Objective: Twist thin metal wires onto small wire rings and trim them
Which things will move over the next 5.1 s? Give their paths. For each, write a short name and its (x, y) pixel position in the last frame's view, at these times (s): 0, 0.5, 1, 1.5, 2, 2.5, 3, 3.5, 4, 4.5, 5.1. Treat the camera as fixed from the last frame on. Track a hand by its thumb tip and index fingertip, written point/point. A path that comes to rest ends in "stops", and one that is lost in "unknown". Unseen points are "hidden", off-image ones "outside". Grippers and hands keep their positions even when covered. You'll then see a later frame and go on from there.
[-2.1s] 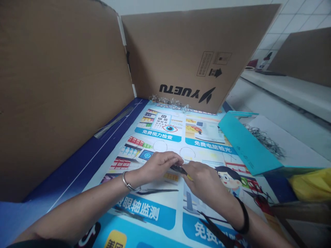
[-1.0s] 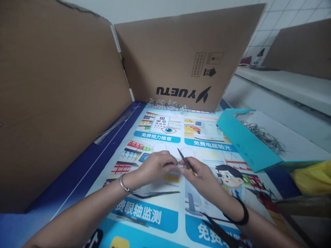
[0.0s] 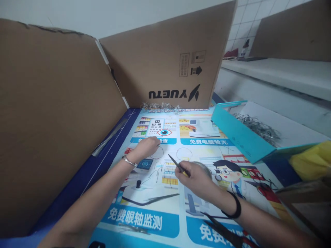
small pliers with yellow handles: (179, 167) (181, 165) (190, 146) (187, 136) (184, 139) (184, 140) (183, 141) (179, 150) (186, 148) (180, 150) (179, 149)
small thin wire ring: (157, 151) (160, 148) (164, 147) (173, 149) (175, 155) (175, 156) (174, 156) (166, 155) (165, 152) (167, 157) (166, 157)
left hand: (156, 146)/(157, 147) (157, 144)/(156, 147) (160, 144)/(163, 143) (169, 149)/(168, 150) (171, 153)/(174, 152) (173, 154)/(172, 158) (172, 155)/(170, 159) (166, 149)/(166, 153) (164, 146)/(164, 151) (167, 150)/(167, 156) (167, 151)/(167, 155)
right hand: (179, 171)/(180, 177) (180, 170)/(180, 174) (186, 153)/(187, 155) (184, 140)/(185, 143) (181, 146)/(182, 147) (180, 147)/(182, 149) (180, 148)/(181, 150) (183, 151)/(181, 151) (188, 153)/(185, 153) (188, 151)/(185, 151) (188, 149)/(184, 148)

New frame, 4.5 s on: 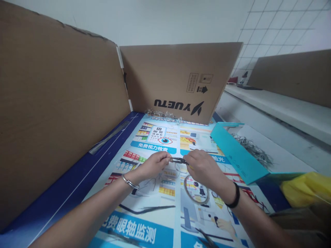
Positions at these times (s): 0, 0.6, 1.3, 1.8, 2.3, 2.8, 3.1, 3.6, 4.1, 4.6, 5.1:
small pliers with yellow handles: (181, 161) (180, 159) (181, 159) (189, 151) (180, 157) stops
left hand: (170, 159)/(169, 165) (169, 160)/(168, 164) (171, 159)/(170, 164) (169, 154)/(168, 158) (168, 155)/(170, 159) (168, 157)/(170, 161) (170, 160)/(170, 165) stops
right hand: (189, 163)/(186, 163) (189, 161)/(185, 160) (190, 161)/(184, 158) (193, 156)/(189, 153) (187, 160)/(184, 156) (187, 159)/(184, 155) (187, 160)/(183, 156) (188, 160)/(185, 158) (188, 160)/(185, 159) stops

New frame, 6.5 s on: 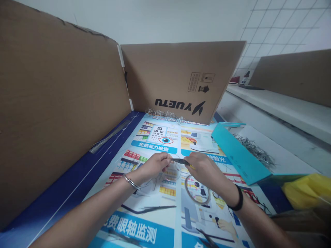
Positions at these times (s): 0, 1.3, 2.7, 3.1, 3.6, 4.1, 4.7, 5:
small pliers with yellow handles: (183, 162) (180, 162) (189, 155) (189, 155) (185, 159) (183, 161) (191, 156) (187, 160)
small thin wire ring: (171, 167) (169, 164) (178, 168) (178, 168) (178, 171) stops
left hand: (173, 161)/(171, 165) (168, 154)/(168, 155) (176, 166)/(175, 170) (176, 164)/(174, 167) (176, 162)/(175, 165) stops
right hand: (189, 164)/(185, 163) (174, 172)/(180, 165) (185, 161)/(184, 160) (184, 161)/(185, 163) (181, 165)/(185, 168) (180, 165)/(183, 170) (185, 157)/(190, 163) (183, 163)/(184, 165)

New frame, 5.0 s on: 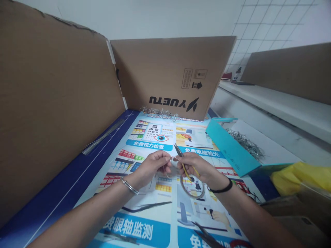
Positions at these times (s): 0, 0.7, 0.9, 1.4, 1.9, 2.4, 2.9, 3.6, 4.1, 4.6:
small thin wire ring: (173, 169) (174, 171) (174, 172) (171, 174) (171, 174) (171, 181) (170, 177) stops
left hand: (171, 158)/(170, 160) (174, 162)/(173, 163) (173, 161)/(174, 162) (172, 159)/(171, 167) (172, 163)/(171, 168) (176, 163)/(171, 172) (172, 160)/(169, 169) (175, 161)/(174, 169) (174, 160)/(172, 168) (177, 163)/(175, 170)

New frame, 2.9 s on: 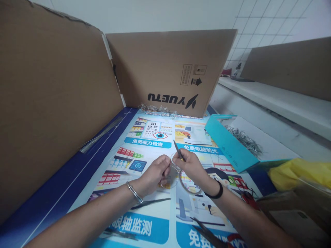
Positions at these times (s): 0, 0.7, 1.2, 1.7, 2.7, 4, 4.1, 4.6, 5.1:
small pliers with yellow handles: (179, 152) (179, 152) (179, 152) (179, 152) (176, 160) (177, 161) (177, 160) (177, 161) (179, 158)
small thin wire ring: (169, 174) (170, 173) (169, 172) (169, 172) (163, 165) (164, 166) (164, 166) (164, 166) (165, 163)
left hand: (171, 157)/(168, 167) (174, 158)/(172, 167) (173, 157)/(171, 165) (176, 160)/(174, 168) (165, 151)/(168, 152) (166, 152)/(169, 154) (166, 151)/(169, 153) (166, 152)/(170, 153) (165, 150)/(169, 151)
right hand: (175, 159)/(175, 161) (175, 160)/(176, 161) (175, 160)/(176, 161) (176, 160)/(175, 160) (181, 164)/(180, 163) (180, 165)/(179, 165) (180, 164)/(179, 164) (180, 166)/(179, 167) (182, 162)/(180, 162)

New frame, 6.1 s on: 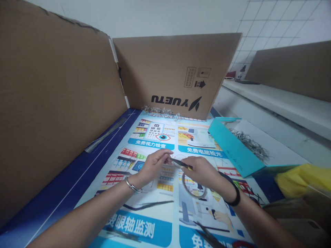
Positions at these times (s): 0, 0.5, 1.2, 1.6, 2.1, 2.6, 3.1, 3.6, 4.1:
small pliers with yellow handles: (182, 163) (184, 161) (183, 164) (183, 163) (182, 163) (171, 171) (166, 168) (159, 169) (150, 172)
small thin wire ring: (168, 167) (168, 165) (169, 169) (169, 169) (166, 157) (157, 148) (153, 146) (149, 142) (148, 141)
left hand: (168, 154)/(173, 154) (167, 155)/(172, 151) (170, 155)/(175, 155) (172, 156)/(173, 159) (163, 146)/(164, 148) (154, 139)/(156, 141) (151, 136)/(153, 138) (145, 132)/(147, 134) (145, 132)/(147, 134)
right hand: (185, 168)/(186, 171) (186, 165)/(184, 166) (187, 167)/(180, 168) (186, 167)/(183, 168) (185, 167)/(184, 166) (178, 174)/(180, 173) (172, 167)/(174, 169) (165, 167)/(166, 169) (157, 167)/(158, 171)

